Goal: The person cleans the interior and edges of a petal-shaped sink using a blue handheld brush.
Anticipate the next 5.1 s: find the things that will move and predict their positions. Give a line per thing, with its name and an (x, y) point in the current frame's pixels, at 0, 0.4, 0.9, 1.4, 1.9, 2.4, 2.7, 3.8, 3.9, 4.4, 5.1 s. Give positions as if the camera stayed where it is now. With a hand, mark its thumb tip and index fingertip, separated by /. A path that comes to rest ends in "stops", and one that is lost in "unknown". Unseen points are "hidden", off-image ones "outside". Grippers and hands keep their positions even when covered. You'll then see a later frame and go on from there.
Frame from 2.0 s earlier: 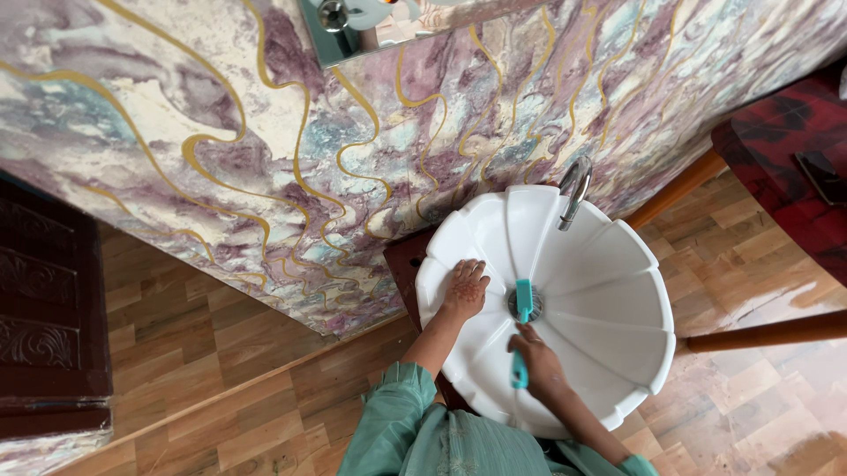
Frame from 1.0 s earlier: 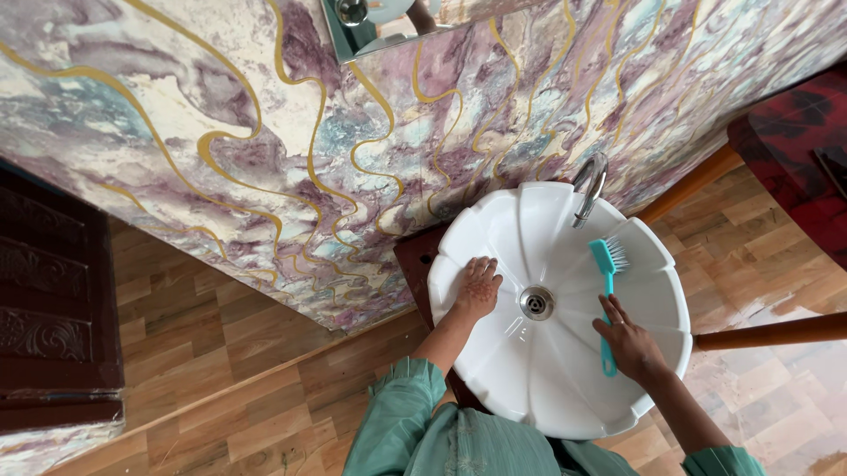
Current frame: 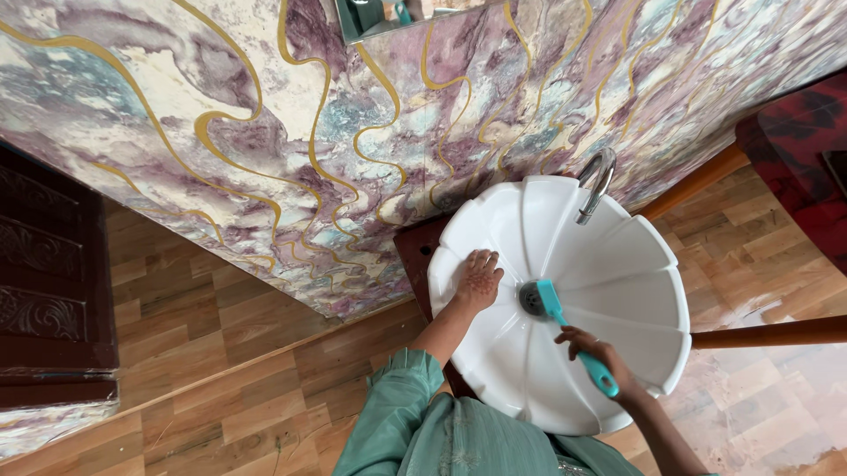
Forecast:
blue scrub brush: (572, 336) (562, 340) (521, 324) (523, 328) (550, 329) (520, 357) (525, 325) (520, 376) (515, 367) (526, 352) (515, 337)
right hand: (590, 373)/(569, 345) (570, 368)/(554, 342) (514, 347)/(510, 345) (515, 355)/(511, 348) (545, 334)/(536, 337) (525, 375)/(513, 362) (512, 362)/(504, 346) (525, 379)/(509, 375) (522, 377)/(507, 365) (531, 363)/(521, 355) (513, 353)/(509, 341)

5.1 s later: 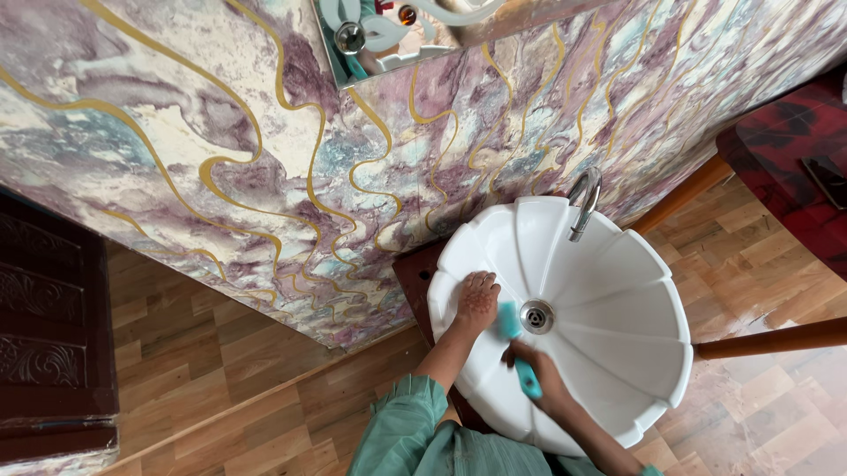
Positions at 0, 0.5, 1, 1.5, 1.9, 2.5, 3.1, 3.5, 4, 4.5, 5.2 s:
blue scrub brush: (519, 350) (509, 339) (521, 307) (542, 301) (537, 307) (556, 371) (540, 392) (551, 391) (572, 373) (589, 359) (537, 346)
left hand: (496, 295)/(495, 289) (498, 276)/(499, 265) (491, 267)/(491, 258) (497, 270)/(493, 260) (496, 270)/(491, 260) (495, 272)/(490, 263) (508, 295)/(497, 289) (510, 299)/(498, 289) (501, 304)/(493, 293) (500, 308)/(495, 296) (542, 363)/(546, 361)
right hand: (518, 366)/(513, 355) (514, 357)/(496, 329) (526, 317)/(515, 317) (538, 319)/(529, 317) (536, 334)/(526, 326) (569, 366)/(552, 377) (543, 402)/(537, 403) (553, 391)/(545, 396) (578, 388)/(565, 384) (592, 370)/(579, 369) (564, 369)/(567, 339)

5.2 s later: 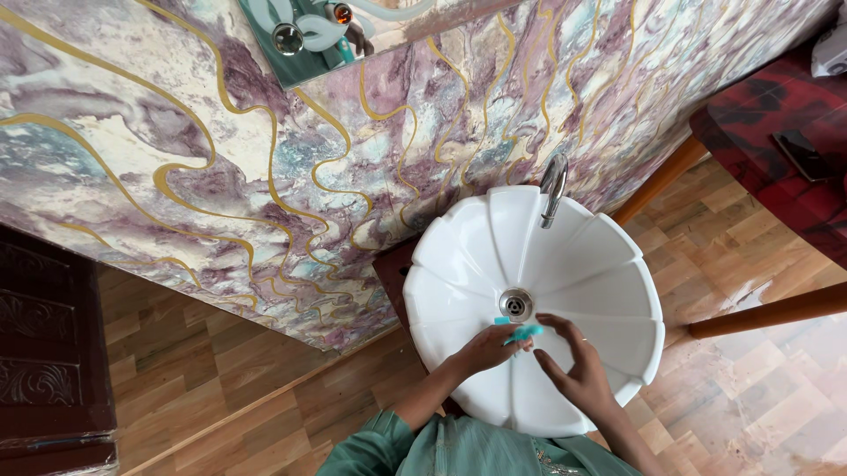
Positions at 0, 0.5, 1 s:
blue scrub brush: (519, 332) (505, 347) (500, 345)
left hand: (525, 348)/(528, 346) (524, 384)/(531, 371) (518, 382)/(518, 374)
right hand: (540, 350)/(541, 321) (502, 408)/(513, 409) (488, 379)/(504, 381)

